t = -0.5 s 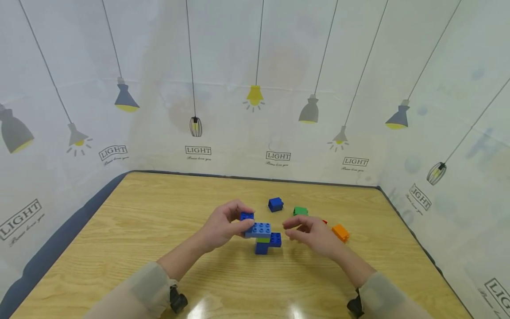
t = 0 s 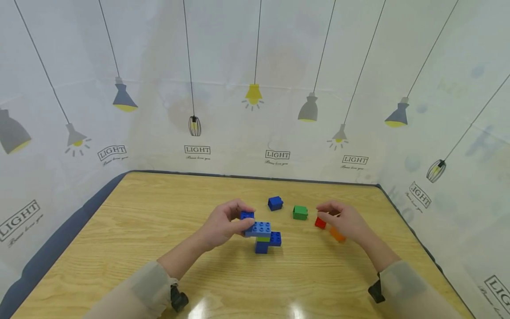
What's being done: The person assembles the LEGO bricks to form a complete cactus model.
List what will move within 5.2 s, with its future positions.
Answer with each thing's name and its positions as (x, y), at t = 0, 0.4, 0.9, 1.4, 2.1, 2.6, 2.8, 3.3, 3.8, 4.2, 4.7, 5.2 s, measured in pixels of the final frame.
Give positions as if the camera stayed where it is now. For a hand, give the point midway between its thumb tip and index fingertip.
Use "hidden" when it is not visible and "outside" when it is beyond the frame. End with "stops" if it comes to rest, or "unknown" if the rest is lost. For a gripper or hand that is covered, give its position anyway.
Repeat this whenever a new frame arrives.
small red LEGO brick: (320, 223) (320, 223) (320, 222) (321, 218) (311, 214) (299, 225) (293, 229) (283, 231) stops
right hand: (314, 209) (320, 213) (316, 218) (314, 214) (306, 212) (298, 222) (294, 226) (280, 227) (277, 230) stops

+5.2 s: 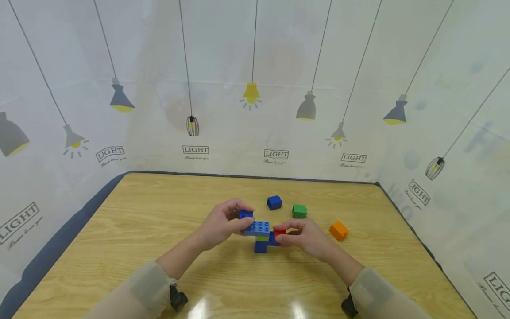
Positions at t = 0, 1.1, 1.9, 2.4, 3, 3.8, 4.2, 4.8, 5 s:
orange LEGO brick: (339, 231) (339, 231) (339, 231) (339, 231) (339, 231) (337, 230) (336, 230) (313, 226) (307, 227)
right hand: (275, 229) (275, 229) (275, 229) (304, 217) (332, 217) (333, 227) (330, 225) (309, 220) (304, 223)

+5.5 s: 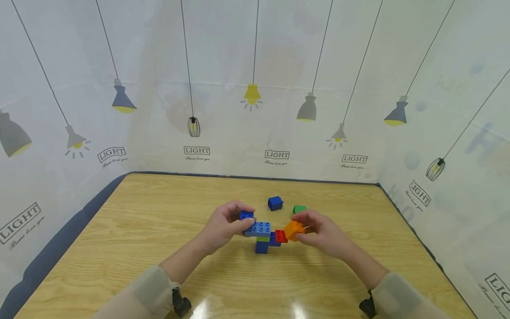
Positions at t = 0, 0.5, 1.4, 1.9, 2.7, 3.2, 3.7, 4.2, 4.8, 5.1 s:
right hand: (291, 225) (285, 225) (283, 224) (283, 224) (284, 220) (285, 218) (300, 214) (311, 204) (302, 205) (300, 207)

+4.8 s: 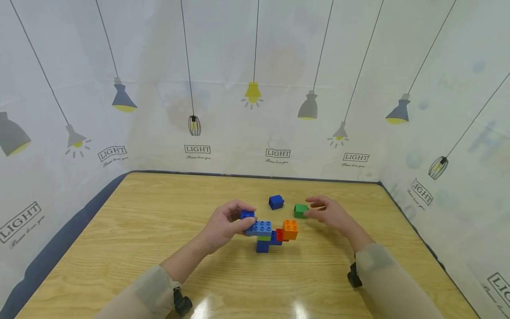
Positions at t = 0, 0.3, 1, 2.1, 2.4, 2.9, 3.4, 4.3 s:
green LEGO brick: (301, 211) (302, 211) (302, 208) (279, 209) (273, 213) (267, 220) stops
right hand: (303, 204) (301, 206) (302, 206) (280, 203) (272, 208) (265, 212) stops

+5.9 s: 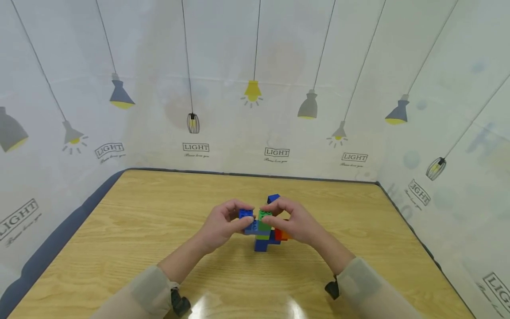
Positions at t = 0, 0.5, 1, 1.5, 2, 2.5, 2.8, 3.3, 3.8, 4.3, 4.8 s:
dark blue LEGO brick: (273, 198) (273, 198) (273, 198) (273, 198) (273, 198) (274, 201) (278, 202) (286, 203) (295, 204) (296, 202) (283, 205)
right hand: (263, 213) (273, 205) (290, 197) (287, 192) (280, 194) (276, 198) (280, 200) (287, 199) (294, 200) (294, 197) (282, 198)

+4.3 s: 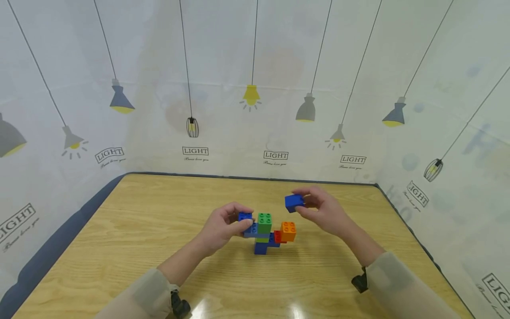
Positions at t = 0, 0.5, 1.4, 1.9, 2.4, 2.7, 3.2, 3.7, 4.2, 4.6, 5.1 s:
dark blue LEGO brick: (294, 203) (281, 205) (266, 212) stops
right hand: (293, 199) (281, 201) (266, 207) stops

